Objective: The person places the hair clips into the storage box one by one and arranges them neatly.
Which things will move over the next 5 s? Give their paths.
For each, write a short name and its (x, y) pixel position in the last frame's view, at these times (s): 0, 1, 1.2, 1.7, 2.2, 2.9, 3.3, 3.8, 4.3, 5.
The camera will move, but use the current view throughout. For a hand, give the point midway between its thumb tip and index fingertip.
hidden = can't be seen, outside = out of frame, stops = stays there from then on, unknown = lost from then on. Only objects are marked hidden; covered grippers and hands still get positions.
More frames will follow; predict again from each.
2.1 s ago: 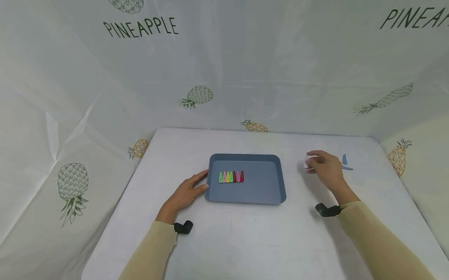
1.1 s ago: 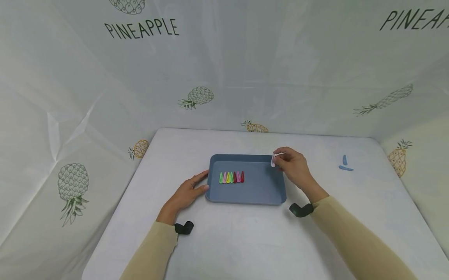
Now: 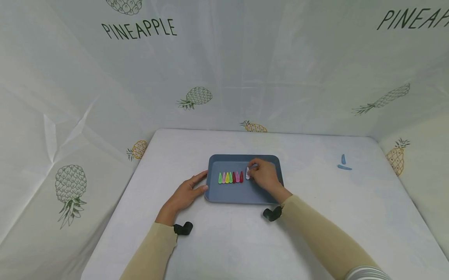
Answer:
right hand: (251, 171) (248, 175) (247, 175) (247, 176) (246, 175) (247, 169) (253, 162) (272, 154) (303, 153) (352, 163)

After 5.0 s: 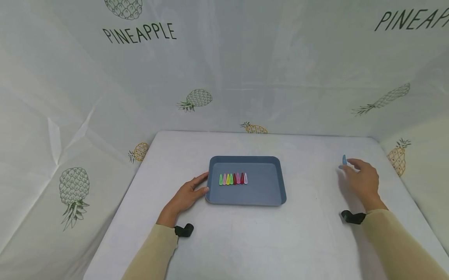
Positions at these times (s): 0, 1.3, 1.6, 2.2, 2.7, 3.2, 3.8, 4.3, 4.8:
blue hair clip: (342, 167) (345, 166) (345, 167) (345, 166) (348, 167) (343, 169) (341, 169) (325, 162) (304, 162)
right hand: (352, 163) (353, 165) (352, 166) (353, 167) (358, 167) (354, 168) (349, 166) (332, 161) (312, 158)

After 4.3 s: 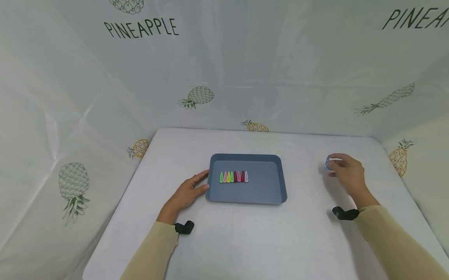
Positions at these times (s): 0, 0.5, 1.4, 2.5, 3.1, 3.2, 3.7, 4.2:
blue hair clip: (328, 163) (307, 162) (274, 164) (254, 174) (252, 175) stops
right hand: (334, 161) (314, 158) (278, 161) (258, 169) (254, 172) stops

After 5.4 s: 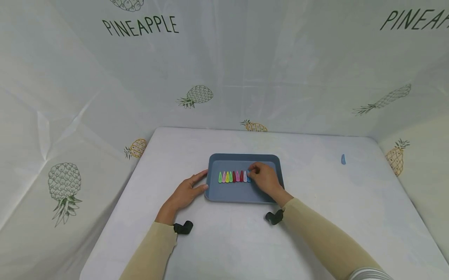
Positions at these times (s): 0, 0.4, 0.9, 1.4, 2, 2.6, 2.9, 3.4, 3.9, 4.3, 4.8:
right hand: (250, 173) (250, 172) (249, 168) (263, 155) (304, 146) (338, 146) (349, 148) (354, 153) (353, 155) (353, 157) (353, 158)

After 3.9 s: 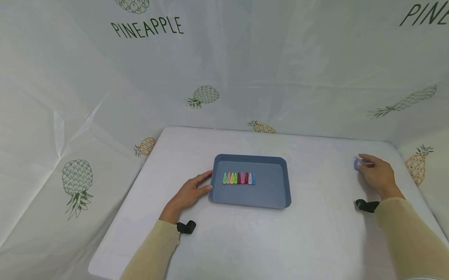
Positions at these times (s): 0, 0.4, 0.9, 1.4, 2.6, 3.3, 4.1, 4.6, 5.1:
blue hair clip: (356, 164) (356, 164) (355, 164) (354, 164) (339, 165) (318, 164) (299, 161) (284, 161) (270, 165)
right hand: (368, 160) (367, 162) (366, 164) (366, 162) (349, 163) (326, 161) (306, 159) (290, 158) (276, 161)

